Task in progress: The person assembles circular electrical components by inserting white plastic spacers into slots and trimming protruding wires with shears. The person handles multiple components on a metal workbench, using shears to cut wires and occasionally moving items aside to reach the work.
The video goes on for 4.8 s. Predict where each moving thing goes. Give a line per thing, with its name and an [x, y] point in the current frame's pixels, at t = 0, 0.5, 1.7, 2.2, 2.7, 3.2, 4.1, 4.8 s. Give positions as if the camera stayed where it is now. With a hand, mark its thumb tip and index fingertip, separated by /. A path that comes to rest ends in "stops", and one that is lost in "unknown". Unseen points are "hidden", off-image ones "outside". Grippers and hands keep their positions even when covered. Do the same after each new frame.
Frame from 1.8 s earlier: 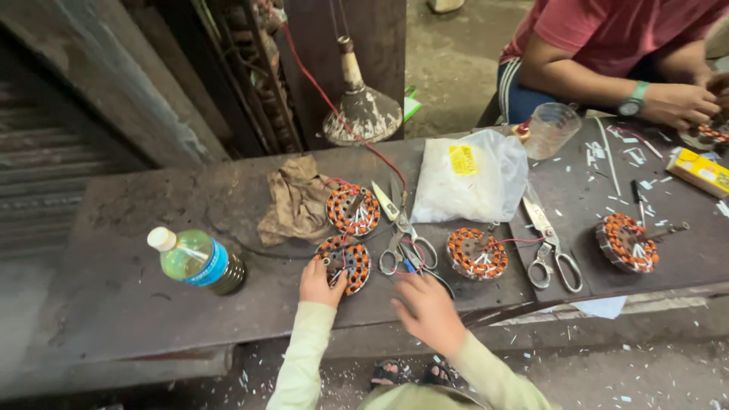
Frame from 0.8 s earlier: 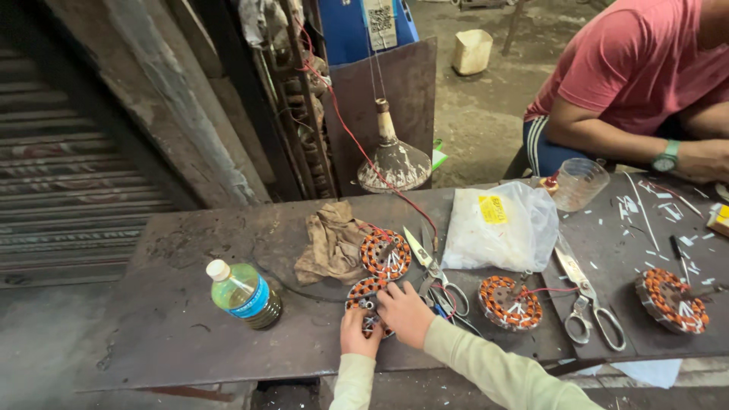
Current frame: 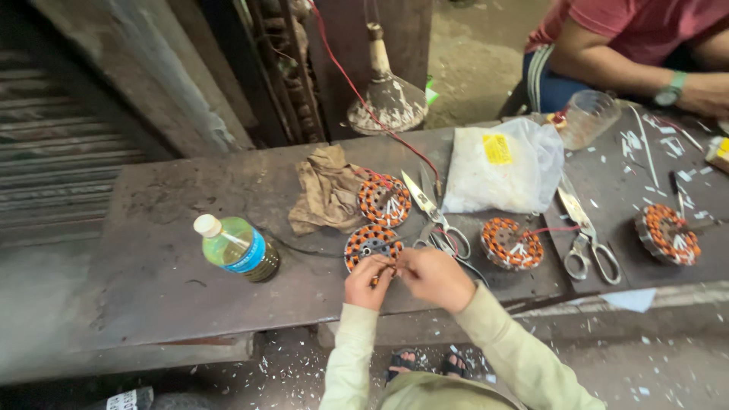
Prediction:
large silver metal shears: [584, 227] [584, 227] [586, 238] [585, 274] [526, 293] [432, 270] [426, 260] [432, 262]
left hand: [388, 272]/[387, 264] [388, 262]/[385, 251] [370, 259]/[372, 248] [361, 253]/[361, 246] [365, 253]/[364, 246] [382, 255]/[383, 246] [382, 257]/[384, 249] [383, 261]/[383, 255]
right hand: [403, 273]/[402, 268] [387, 269]/[380, 256] [574, 278]/[591, 266] [567, 291]/[577, 305] [509, 324]/[529, 300] [441, 319]/[461, 284] [436, 311]/[453, 264] [446, 291]/[458, 271]

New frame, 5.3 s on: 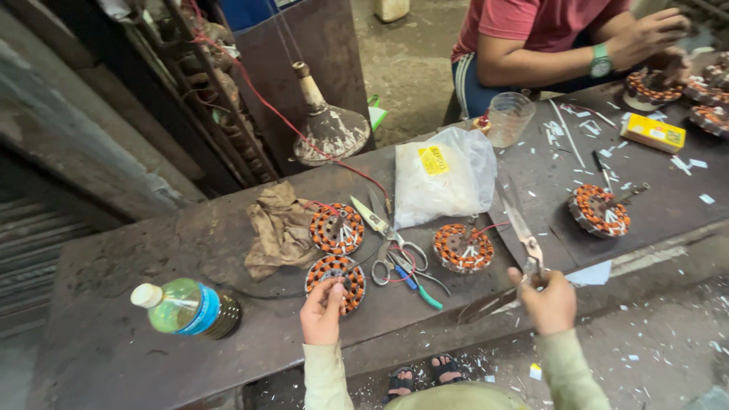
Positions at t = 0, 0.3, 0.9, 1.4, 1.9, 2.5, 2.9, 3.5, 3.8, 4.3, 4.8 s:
large silver metal shears: [529, 243] [549, 251] [546, 244] stops
left hand: [339, 287]/[341, 279] [342, 283]/[344, 278] [353, 297]/[356, 293] [351, 297]/[353, 293] [366, 293]/[361, 291] [365, 296]/[362, 294] [366, 295]/[364, 292] [365, 297]/[363, 293] [362, 297]/[361, 293] [360, 295]/[359, 291] [372, 284]/[372, 280]
right hand: [509, 275]/[533, 284] [528, 274]/[554, 283] [373, 312]/[361, 298] [363, 303]/[362, 295] [370, 302]/[366, 297] [368, 298]/[371, 298] [368, 298]/[371, 299] [369, 298]/[372, 301] [364, 295]/[369, 297] [371, 299]/[370, 295] [370, 297]/[372, 296]

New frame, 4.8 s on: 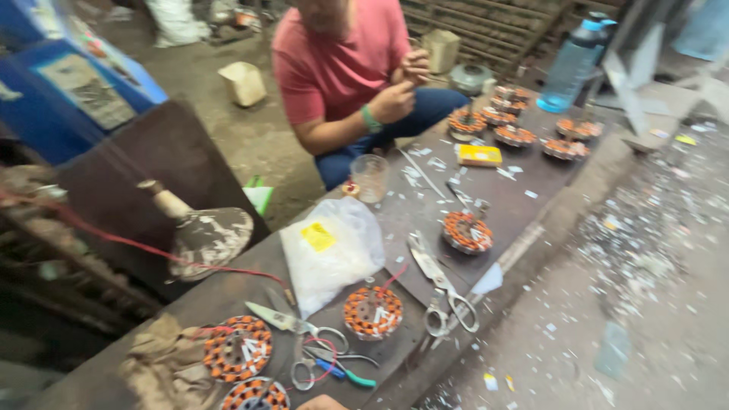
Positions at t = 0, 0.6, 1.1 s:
left hand: [297, 398]/[296, 393] outside outside
right hand: outside outside [309, 403]/outside

